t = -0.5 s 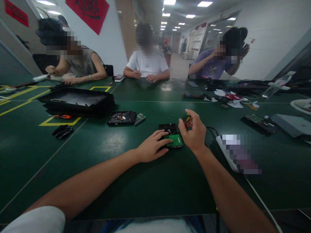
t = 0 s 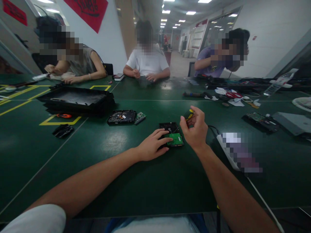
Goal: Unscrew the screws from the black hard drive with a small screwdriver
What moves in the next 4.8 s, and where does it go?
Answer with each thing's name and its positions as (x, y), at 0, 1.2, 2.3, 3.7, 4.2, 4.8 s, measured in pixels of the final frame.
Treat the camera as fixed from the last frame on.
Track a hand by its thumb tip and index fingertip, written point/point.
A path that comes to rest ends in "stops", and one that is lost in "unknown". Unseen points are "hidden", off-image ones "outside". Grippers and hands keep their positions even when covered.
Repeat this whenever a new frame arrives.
small yellow and black screwdriver: (188, 120) (183, 120) (200, 137) (182, 121) (180, 121) (179, 122)
left hand: (167, 149)/(173, 139) (167, 149)/(173, 140) (167, 149)/(173, 140) (167, 149)/(173, 140) (167, 149)/(174, 140) (167, 149)/(171, 133)
right hand: (183, 117)/(191, 106) (179, 120)/(184, 110) (199, 125)/(204, 124) (179, 121)/(184, 109) (178, 121)/(182, 110) (177, 123)/(180, 112)

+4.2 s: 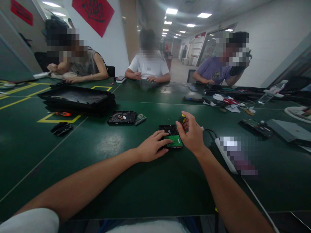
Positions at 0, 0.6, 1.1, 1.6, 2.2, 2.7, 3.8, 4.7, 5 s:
left hand: (167, 151)/(173, 142) (167, 151)/(170, 135) (167, 151)/(170, 135) (167, 150)/(170, 138) (166, 150)/(171, 140) (167, 150)/(171, 139) (172, 150)/(173, 137) (172, 149)/(175, 140) (172, 148)/(174, 140)

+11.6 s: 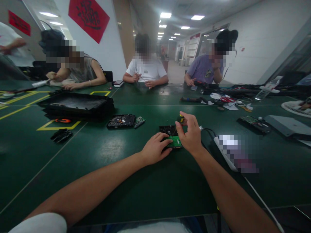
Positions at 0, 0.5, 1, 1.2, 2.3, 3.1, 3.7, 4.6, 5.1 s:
left hand: (171, 149)/(173, 141) (171, 149)/(173, 141) (171, 149)/(173, 141) (171, 149)/(173, 141) (171, 149)/(173, 141) (171, 150)/(171, 140) (169, 146)/(170, 144) (170, 147)/(171, 147) (168, 144)/(169, 140)

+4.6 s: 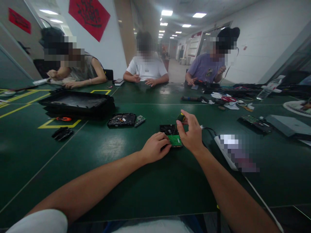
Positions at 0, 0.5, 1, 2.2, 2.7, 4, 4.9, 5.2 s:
left hand: (170, 145)/(171, 146) (168, 142)/(170, 139) (169, 144)/(171, 143) stops

